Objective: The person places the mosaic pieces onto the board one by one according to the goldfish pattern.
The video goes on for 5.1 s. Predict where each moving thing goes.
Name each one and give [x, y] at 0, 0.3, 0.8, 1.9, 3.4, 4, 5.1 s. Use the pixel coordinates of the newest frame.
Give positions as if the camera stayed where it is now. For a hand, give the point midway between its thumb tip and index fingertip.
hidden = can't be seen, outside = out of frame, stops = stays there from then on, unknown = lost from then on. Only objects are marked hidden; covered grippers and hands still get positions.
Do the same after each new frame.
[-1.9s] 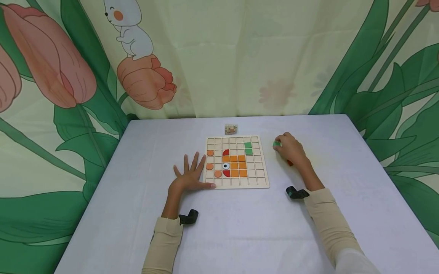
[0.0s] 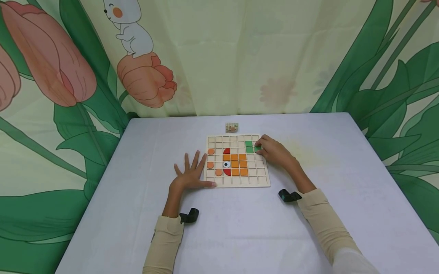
red mosaic piece: hidden hidden hidden hidden [289, 158] [284, 161] [260, 165]
right hand: [259, 150] [258, 150] [258, 151] [274, 152] [290, 162] [284, 164] [260, 169]

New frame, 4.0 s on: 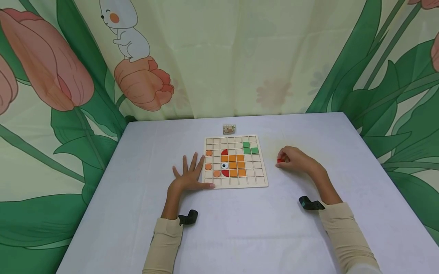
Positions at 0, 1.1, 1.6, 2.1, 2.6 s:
red mosaic piece: [281, 161] [257, 166] [250, 169] stops
right hand: [281, 163] [258, 169] [249, 173] stops

